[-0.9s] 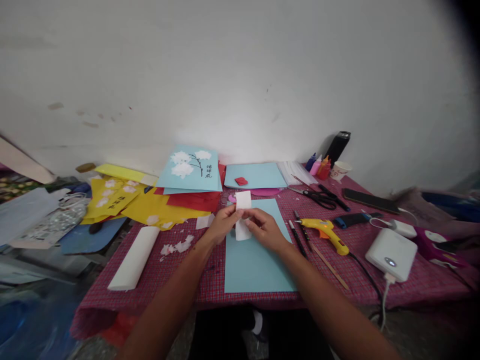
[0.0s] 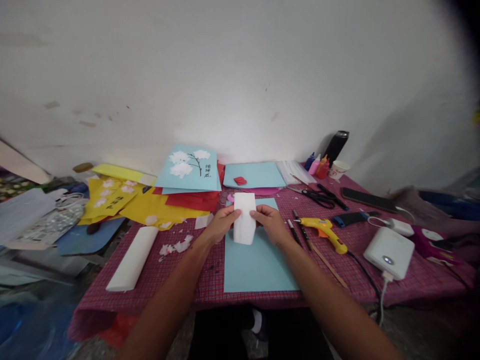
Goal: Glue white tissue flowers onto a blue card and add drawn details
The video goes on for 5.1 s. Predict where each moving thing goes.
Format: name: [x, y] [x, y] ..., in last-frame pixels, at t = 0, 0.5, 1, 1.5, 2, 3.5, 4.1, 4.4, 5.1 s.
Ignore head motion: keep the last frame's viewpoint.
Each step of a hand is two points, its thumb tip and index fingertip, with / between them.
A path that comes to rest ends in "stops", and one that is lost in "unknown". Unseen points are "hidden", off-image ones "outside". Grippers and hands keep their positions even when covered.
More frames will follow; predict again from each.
white tissue sheet: [245, 218] [244, 218] [242, 215] [238, 212] [239, 213] [240, 214] [235, 209] [235, 209] [242, 216]
left hand: [243, 211]/[247, 210] [244, 211]/[246, 211] [241, 209]/[243, 209] [239, 208]/[239, 210] [238, 208]/[239, 210] [240, 208]/[240, 212] [234, 205]/[236, 207] [233, 204]/[234, 206] [242, 212]/[242, 214]
right hand: [251, 212]/[254, 217] [251, 212]/[254, 216] [248, 215]/[253, 218] [246, 219]/[250, 221] [246, 218]/[251, 221] [246, 216]/[249, 221] [243, 221]/[249, 225] [244, 221]/[249, 225] [248, 214]/[253, 221]

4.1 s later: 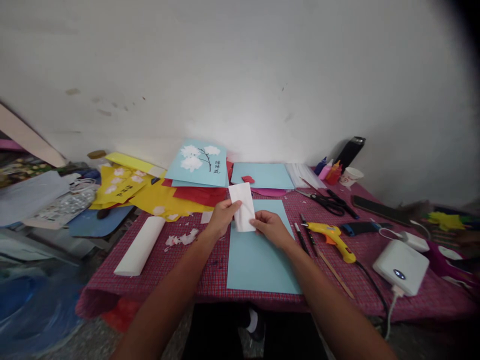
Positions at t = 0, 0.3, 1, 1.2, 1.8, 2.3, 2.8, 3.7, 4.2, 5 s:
white tissue sheet: [243, 207] [242, 207] [249, 214] [252, 209] [253, 208] [248, 205] [245, 209] [244, 210] stops
left hand: [243, 203]/[243, 205] [241, 202]/[242, 204] [250, 210]/[249, 212] [254, 217]/[253, 214] [255, 217]/[253, 221] [251, 212]/[250, 215] [245, 204]/[245, 206] [246, 207]/[244, 202] [244, 203]/[243, 203] [242, 201]/[242, 201]
right hand: [250, 220]/[256, 224] [251, 219]/[256, 224] [256, 213]/[260, 220] [260, 210]/[262, 217] [263, 208]/[262, 213] [254, 200]/[254, 204] [254, 204]/[252, 204] [250, 206]/[249, 206] [253, 206]/[249, 209] [253, 204]/[252, 211]

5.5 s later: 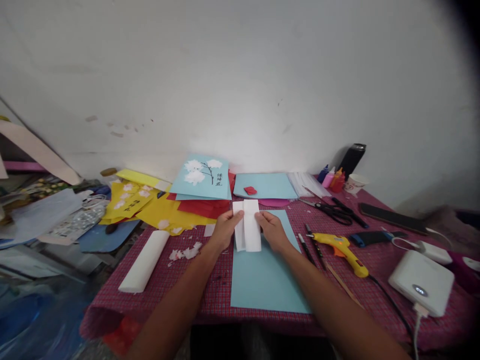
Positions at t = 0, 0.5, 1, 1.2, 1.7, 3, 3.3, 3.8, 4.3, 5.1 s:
right hand: [257, 214]/[256, 223] [247, 224]/[248, 220] [249, 226]/[247, 223] [250, 226]/[247, 222] [253, 219]/[254, 218] [260, 213]/[256, 215] [261, 213]/[258, 211] [263, 214]/[260, 209] [267, 215]/[269, 213] [264, 217]/[266, 209]

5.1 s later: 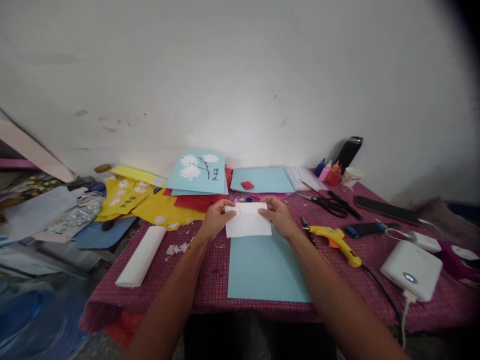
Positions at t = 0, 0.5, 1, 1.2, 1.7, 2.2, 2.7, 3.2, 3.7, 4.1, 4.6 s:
right hand: [260, 210]/[262, 203] [261, 206]/[262, 200] [262, 206]/[263, 198] [261, 206]/[263, 199] [261, 208]/[263, 199] [261, 209]/[262, 199] [260, 207]/[264, 217] [261, 206]/[260, 211] stops

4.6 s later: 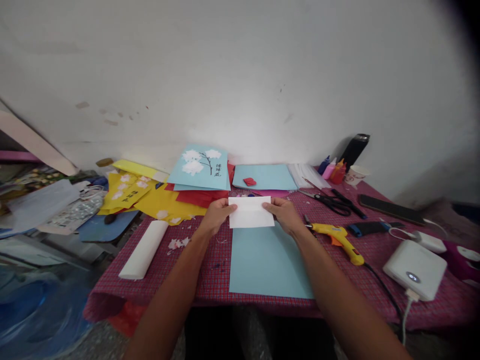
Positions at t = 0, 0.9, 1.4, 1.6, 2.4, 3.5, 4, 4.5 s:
right hand: [263, 205]/[263, 207] [263, 205]/[260, 204] [264, 208]/[261, 207] [264, 206]/[261, 206] [265, 205]/[261, 206] [272, 210]/[267, 208] [264, 211]/[263, 209] [265, 211]/[266, 201]

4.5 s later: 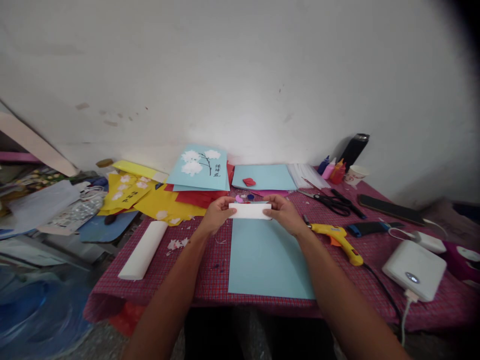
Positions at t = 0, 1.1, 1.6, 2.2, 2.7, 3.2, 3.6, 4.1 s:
white tissue sheet: [250, 211] [252, 221] [254, 223] [257, 224] [259, 219] [254, 213] stops
left hand: [238, 210]/[236, 201] [256, 221]/[256, 230] [258, 226]/[254, 234] [262, 232]/[258, 239] [261, 230]/[258, 239] [259, 223]/[257, 232] stops
right hand: [264, 211]/[265, 201] [258, 206]/[259, 195] [251, 212]/[245, 213] [255, 208]/[250, 211] [251, 213]/[249, 212] [259, 208]/[254, 204] [262, 201]/[259, 206] [255, 209]/[251, 213]

